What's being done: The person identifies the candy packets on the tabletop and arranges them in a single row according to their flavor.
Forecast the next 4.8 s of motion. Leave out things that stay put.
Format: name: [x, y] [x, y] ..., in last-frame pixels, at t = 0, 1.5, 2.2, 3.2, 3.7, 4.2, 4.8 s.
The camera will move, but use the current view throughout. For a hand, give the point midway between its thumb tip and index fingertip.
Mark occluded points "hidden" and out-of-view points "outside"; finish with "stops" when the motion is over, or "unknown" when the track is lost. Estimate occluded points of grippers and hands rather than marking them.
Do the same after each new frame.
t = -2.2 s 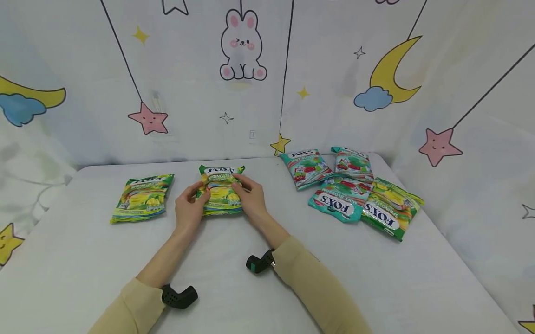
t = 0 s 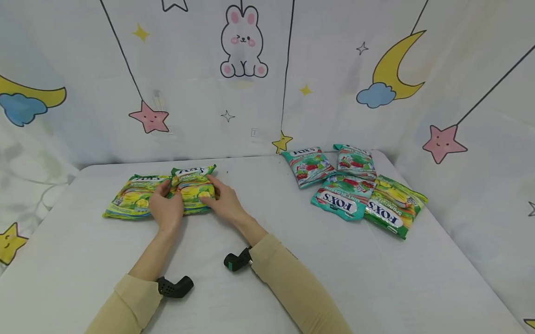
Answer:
left hand: [173, 186] [181, 185] [213, 188] [284, 200] [331, 214] [369, 229] [418, 244]
right hand: [204, 186] [209, 187] [255, 185] [337, 189] [379, 181] [396, 180] [410, 183]

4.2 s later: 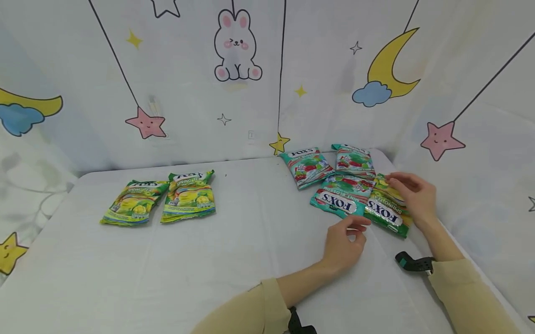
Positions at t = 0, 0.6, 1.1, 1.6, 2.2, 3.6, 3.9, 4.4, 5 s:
yellow-green Fox's candy packet: [390, 205] [390, 205] [391, 204] [392, 205] [395, 208] [401, 219] [402, 221] [406, 223] [411, 222]
left hand: [369, 229] [418, 243] [419, 244] [417, 244] [403, 241] [392, 226] [395, 226] [401, 227] [410, 229]
right hand: [395, 178] [409, 181] [408, 187] [409, 189] [420, 198] [404, 203] [406, 204] [414, 210] [423, 212]

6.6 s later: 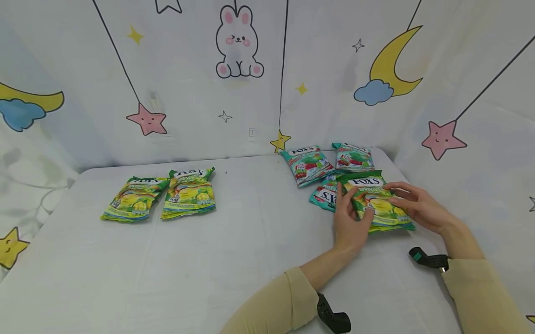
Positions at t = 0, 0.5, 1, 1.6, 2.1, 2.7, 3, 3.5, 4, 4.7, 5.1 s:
yellow-green Fox's candy packet: [374, 201] [369, 198] [362, 195] [348, 193] [332, 192] [319, 193] [310, 195] [298, 198] [280, 194] [253, 187] [241, 184]
left hand: [369, 196] [362, 194] [353, 190] [337, 189] [321, 189] [307, 190] [299, 191] [286, 194] [267, 191] [240, 186] [228, 182]
right hand: [390, 194] [385, 192] [378, 188] [364, 187] [349, 187] [336, 190] [328, 193] [314, 196] [298, 191] [269, 182] [257, 180]

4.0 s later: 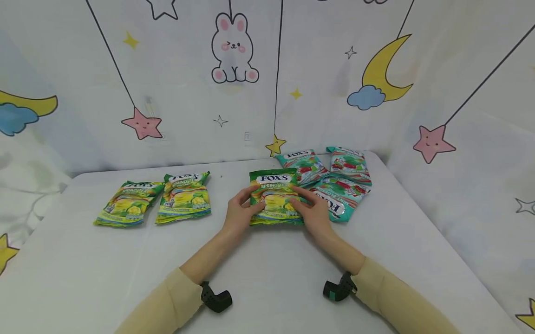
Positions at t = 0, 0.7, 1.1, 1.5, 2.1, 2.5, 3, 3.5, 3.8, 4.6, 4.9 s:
yellow-green Fox's candy packet: [275, 197] [249, 190] [237, 188] [230, 189] [221, 189] stops
left hand: [263, 194] [235, 189] [223, 186] [217, 188] [206, 188] [200, 189] stops
right hand: [293, 194] [265, 185] [253, 183] [245, 185] [235, 186] [230, 188] [234, 186] stops

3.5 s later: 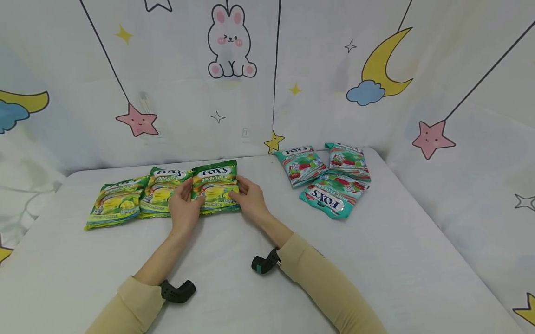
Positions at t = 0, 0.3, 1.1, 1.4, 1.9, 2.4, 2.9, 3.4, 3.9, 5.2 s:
left hand: [198, 187] [196, 185] [195, 185] [196, 185] [205, 184] [235, 185] [262, 184] [279, 178] [291, 172] [291, 165]
right hand: [234, 184] [232, 185] [234, 185] [234, 186] [242, 185] [264, 177] [281, 170] [298, 162] [309, 159] [316, 160]

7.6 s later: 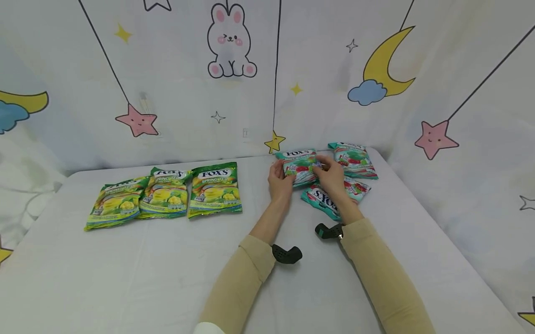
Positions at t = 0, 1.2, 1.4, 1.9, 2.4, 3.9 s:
teal Fox's candy packet: [298, 168] [291, 171] [288, 172] [281, 174] [271, 178] [262, 183]
left hand: [290, 167] [280, 168] [278, 169] [270, 173] [261, 177] [245, 182]
right hand: [317, 162] [310, 165] [308, 166] [301, 170] [293, 173] [281, 178]

